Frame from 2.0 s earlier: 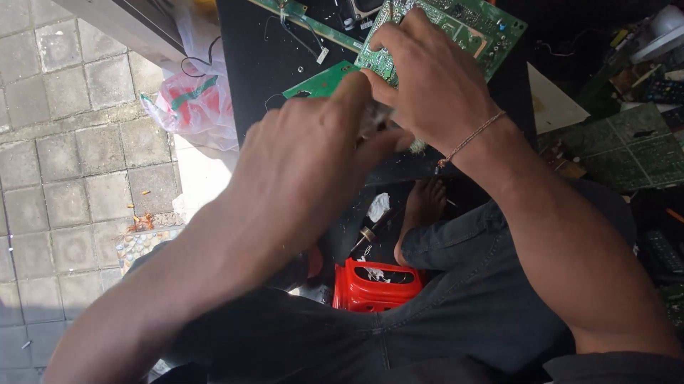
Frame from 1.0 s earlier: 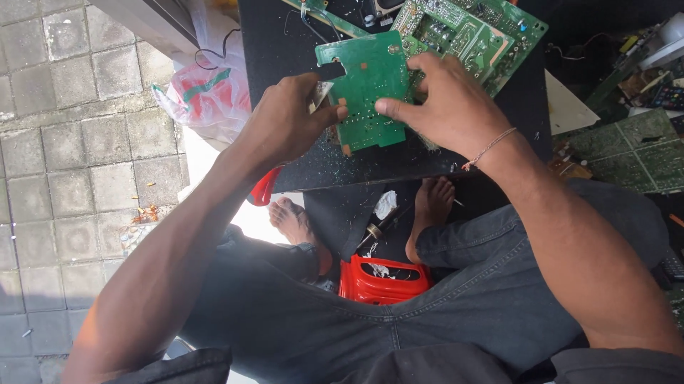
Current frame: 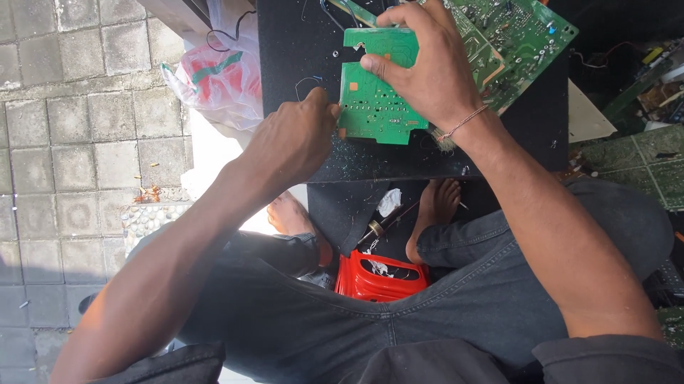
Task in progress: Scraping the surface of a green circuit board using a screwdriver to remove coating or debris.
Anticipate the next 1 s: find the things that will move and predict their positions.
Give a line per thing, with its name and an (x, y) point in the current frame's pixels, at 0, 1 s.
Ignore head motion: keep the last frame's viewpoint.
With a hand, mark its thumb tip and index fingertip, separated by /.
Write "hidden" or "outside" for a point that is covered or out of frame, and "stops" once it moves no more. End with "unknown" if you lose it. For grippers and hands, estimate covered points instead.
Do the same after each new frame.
right hand: (364, 60)/(381, 24) (346, 56)/(383, 14)

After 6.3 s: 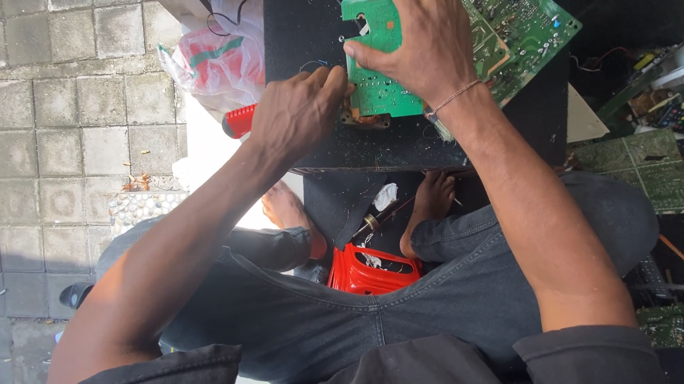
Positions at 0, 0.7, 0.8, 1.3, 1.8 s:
left hand: (351, 89)/(331, 94) (354, 92)/(334, 93) (354, 95)/(334, 93) (346, 86)/(329, 92) (337, 82)/(327, 91)

